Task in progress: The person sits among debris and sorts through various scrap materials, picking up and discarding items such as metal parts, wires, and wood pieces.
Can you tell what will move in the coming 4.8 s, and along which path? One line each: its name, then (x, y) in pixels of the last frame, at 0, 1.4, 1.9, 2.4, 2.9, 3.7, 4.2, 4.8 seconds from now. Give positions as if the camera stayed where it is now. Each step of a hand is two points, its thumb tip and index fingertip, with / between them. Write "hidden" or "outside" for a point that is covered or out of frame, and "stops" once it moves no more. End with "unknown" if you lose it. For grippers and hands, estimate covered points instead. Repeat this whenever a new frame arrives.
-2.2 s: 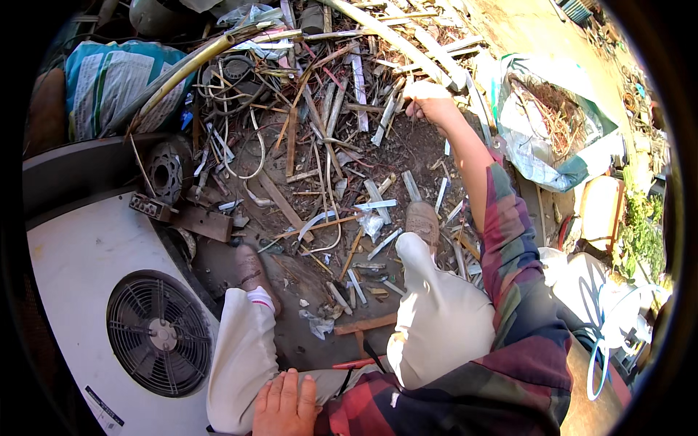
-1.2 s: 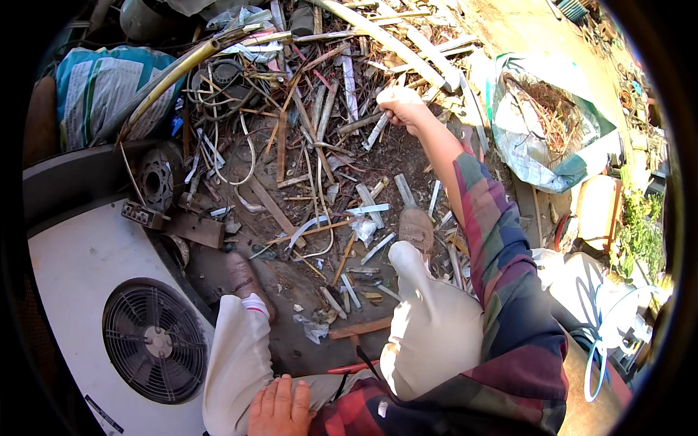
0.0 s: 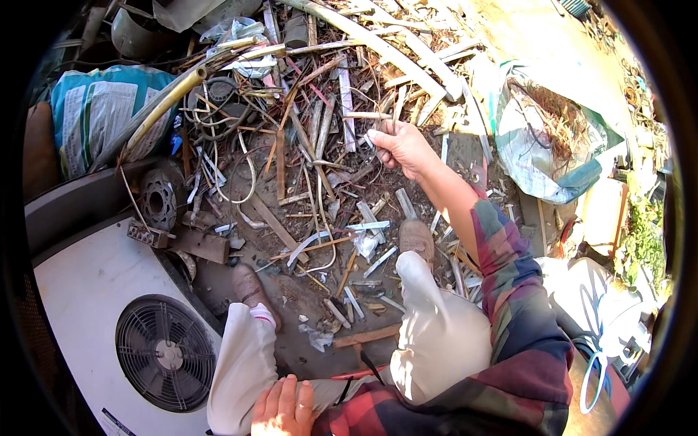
thin copper wire bunch: (376, 147) (479, 203) (538, 148) hidden hidden hidden hidden hidden
short tan stick: (366, 114) (290, 358) hidden hidden hidden hidden hidden hidden
left hand: (312, 411)/(307, 380) (294, 382)/(282, 376) (299, 393)/(290, 375) (319, 402)/(315, 380) (329, 417)/(323, 388) (314, 423)/(306, 395) stops
right hand: (368, 131)/(375, 138) (473, 189)/(470, 193) (545, 145)/(544, 143) (550, 120)/(547, 115) (374, 156)/(384, 147) (380, 193)/(380, 187) (364, 204)/(371, 200) (365, 205)/(360, 202)

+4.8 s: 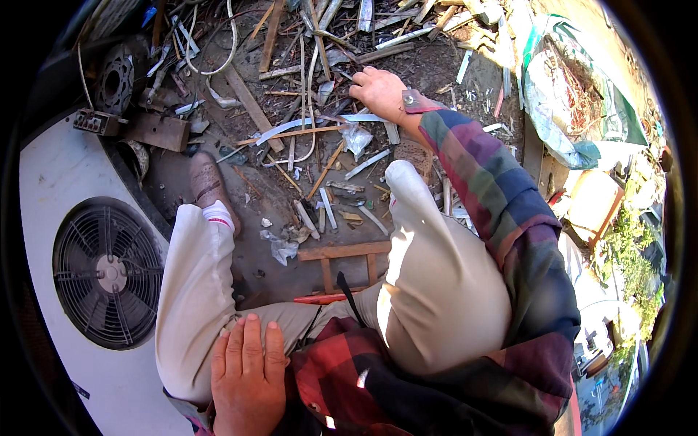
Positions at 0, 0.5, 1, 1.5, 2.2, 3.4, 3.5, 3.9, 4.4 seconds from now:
short reddish wire piece: hidden (377, 104) (487, 71) (553, 82) hidden hidden hidden hidden hidden
thin wire strand: hidden hidden hidden hidden hidden (421, 126) (435, 127) (475, 116) (569, 81)
left hand: (280, 366)/(272, 328) (283, 365)/(275, 330) (281, 354)/(277, 325) (287, 358)/(282, 318) (279, 365)/(273, 326) (282, 364)/(277, 326) (282, 364)/(278, 327) (287, 363)/(283, 323) (286, 357)/(287, 316)
right hand: (363, 96)/(358, 93) (379, 108)/(380, 104) (495, 84)/(493, 79) (558, 95)/(561, 96) (399, 111)/(370, 90) (438, 135)/(438, 131) (447, 127)/(448, 127) (484, 122)/(489, 120) (572, 103)/(576, 101)

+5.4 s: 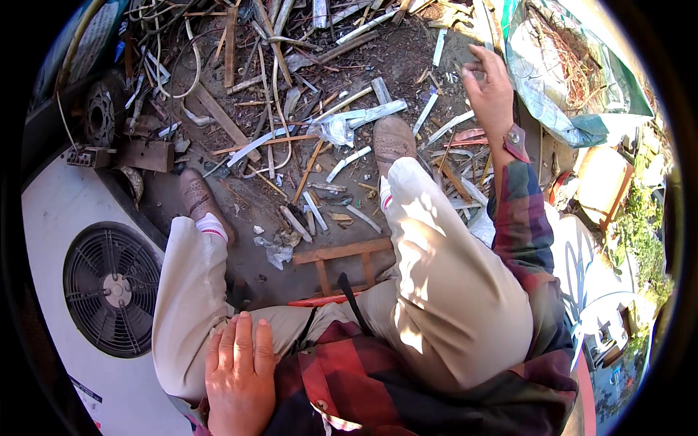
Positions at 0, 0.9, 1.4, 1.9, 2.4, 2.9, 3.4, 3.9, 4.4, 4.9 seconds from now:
long white plastic strip: (255, 144) (255, 144) (255, 144) (255, 144) (255, 144) (255, 144) (310, 175) (286, 176) (307, 238) (306, 241)
crumpled clear plastic scrap: (335, 131) (335, 131) (335, 131) (335, 131) (335, 131) (349, 150) (329, 245) stops
left hand: (269, 364)/(263, 324) (266, 375)/(254, 352) (243, 383)/(224, 370) (253, 372)/(238, 365) (297, 398)/(287, 402) (318, 371)/(314, 349) (313, 380)/(310, 359) (311, 379)/(309, 360) (298, 378)/(296, 359) (292, 379)/(289, 363)
right hand: (468, 72)/(475, 50) (364, 121)/(355, 117) (376, 237)/(359, 229) (315, 212)/(310, 204) (349, 172)/(347, 170) (361, 150)/(353, 120) (368, 237)/(359, 219) (323, 138)/(332, 123) (339, 220)/(348, 217) (331, 166)/(337, 156)

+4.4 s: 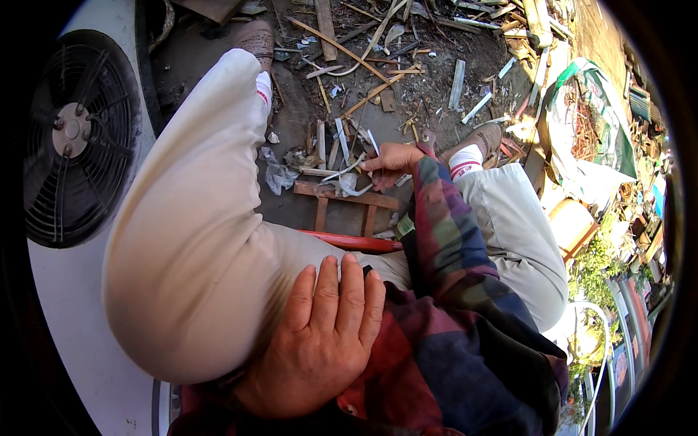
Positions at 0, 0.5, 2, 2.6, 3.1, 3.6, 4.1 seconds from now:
left hand: (357, 313)/(364, 280) (340, 317)/(347, 288) (348, 313)/(354, 281) (347, 316)/(353, 284) (348, 313)/(355, 284) (352, 307)/(358, 277) (351, 305)/(359, 276)
right hand: (363, 162)/(366, 164) (378, 107)/(385, 102) (340, 121)/(345, 113) (358, 120)/(360, 120) (390, 94)/(387, 92) (388, 90)/(384, 84) (384, 77)/(387, 74)

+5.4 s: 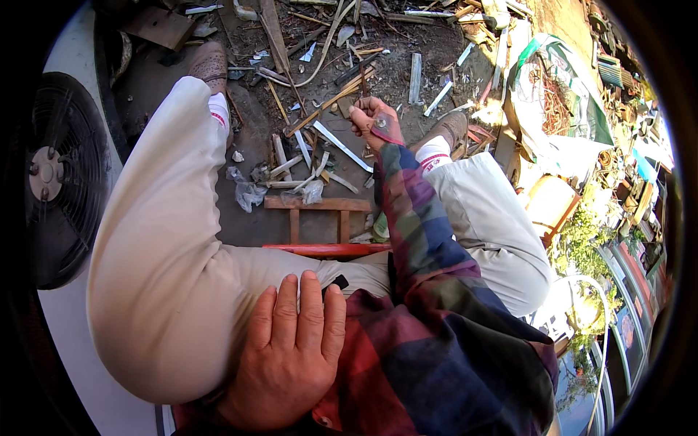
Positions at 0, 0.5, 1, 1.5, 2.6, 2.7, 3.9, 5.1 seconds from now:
left hand: (325, 327)/(330, 293) (324, 326)/(327, 288) (323, 315)/(327, 284) (314, 313)/(315, 283) (319, 317)/(320, 285) (319, 318)/(320, 285) (314, 314)/(312, 283) (329, 325)/(329, 291)
right hand: (351, 109)/(355, 110) (549, 111)/(544, 104) (354, 58)/(353, 50) (344, 65)/(340, 54) (292, 70)/(297, 65) (295, 72)/(300, 67) (283, 83)/(289, 81) (493, 69)/(490, 63)

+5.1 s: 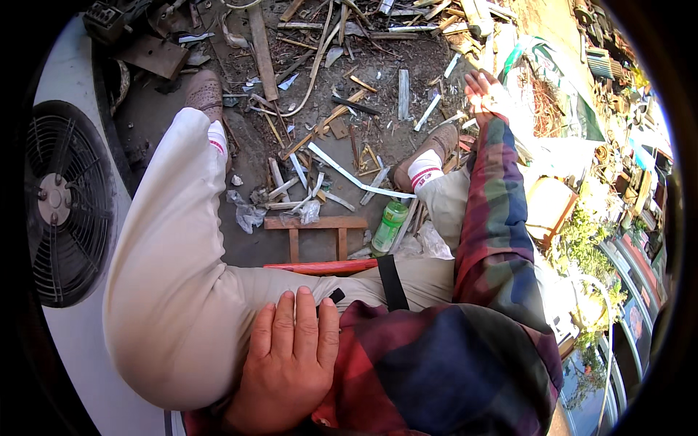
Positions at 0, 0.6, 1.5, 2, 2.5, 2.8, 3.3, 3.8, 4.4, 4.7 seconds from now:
flat brown wooden slat: (263, 52) (263, 52) (263, 52) (263, 52) (263, 52) (263, 52) (263, 52) (263, 52) (254, 51) (243, 97)
short black stick: (356, 106) (350, 130) hidden hidden (362, 163) (362, 163) (362, 163) (362, 163) hidden hidden
left hand: (324, 337)/(322, 307) (317, 332)/(314, 302) (314, 327)/(314, 299) (313, 328)/(313, 300) (325, 341)/(325, 307) (329, 342)/(331, 306) (332, 332)/(329, 297) (325, 328)/(326, 298) (313, 332)/(307, 296) (307, 337)/(300, 302)
right hand: (481, 77)/(478, 70) (352, 139)/(348, 127) (316, 120)/(324, 120) (318, 125)/(323, 119) (472, 87)/(470, 91) (540, 109)/(538, 105) (371, 112)/(367, 102) (353, 88)/(359, 85) (262, 94)/(276, 91) (281, 145)/(287, 145)

